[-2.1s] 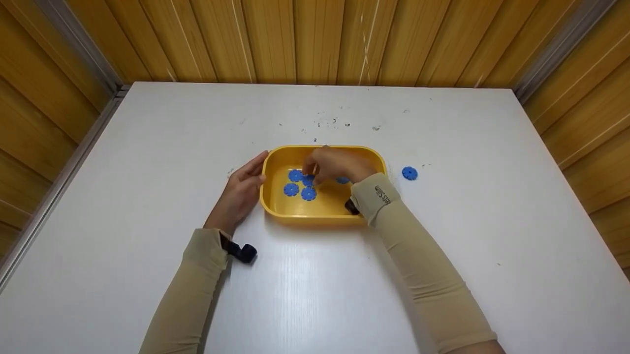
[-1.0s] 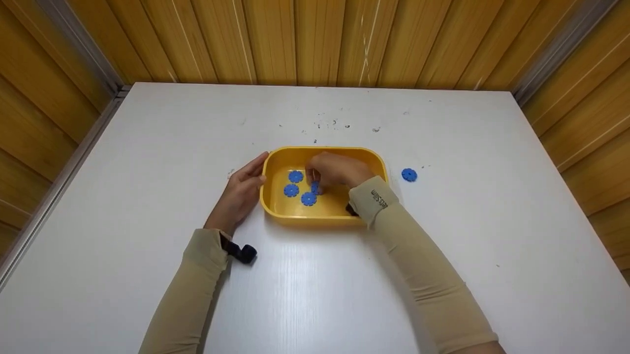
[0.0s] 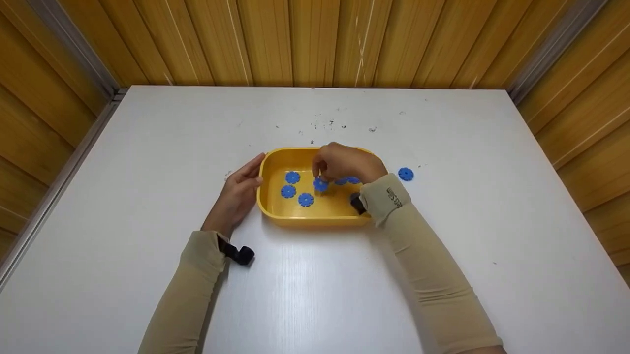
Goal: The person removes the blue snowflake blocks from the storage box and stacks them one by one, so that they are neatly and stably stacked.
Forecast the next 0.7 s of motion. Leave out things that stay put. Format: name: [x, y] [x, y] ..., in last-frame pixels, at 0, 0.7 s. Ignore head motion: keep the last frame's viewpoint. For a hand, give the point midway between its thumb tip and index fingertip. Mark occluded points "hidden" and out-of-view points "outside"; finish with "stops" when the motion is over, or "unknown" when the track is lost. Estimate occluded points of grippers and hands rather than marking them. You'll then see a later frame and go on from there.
blue snowflake block: [320, 184] [334, 169]
right hand: [325, 183] [339, 170]

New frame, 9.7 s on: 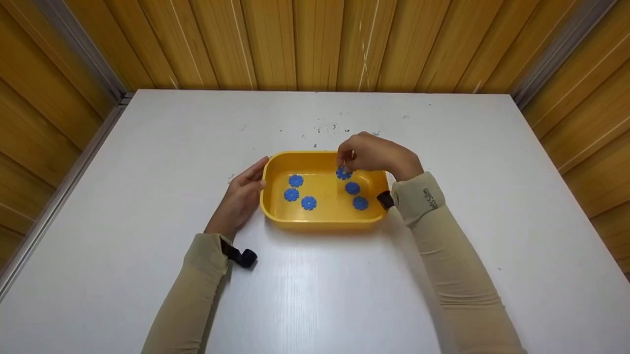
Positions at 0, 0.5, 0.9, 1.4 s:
blue snowflake block: [344, 173] [358, 170] [370, 165] [383, 163]
right hand: [348, 172] [364, 170] [377, 166] [391, 164]

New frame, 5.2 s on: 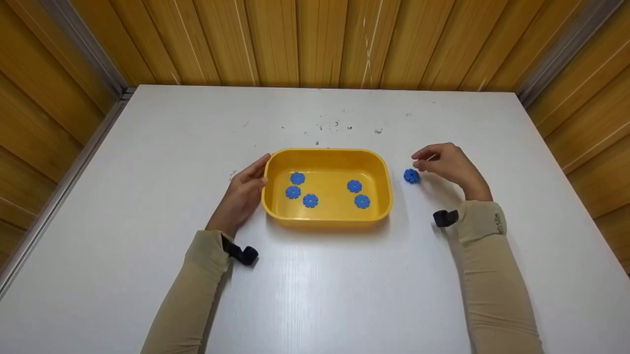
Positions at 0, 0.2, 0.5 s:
right hand: [418, 165] [414, 160] [399, 156]

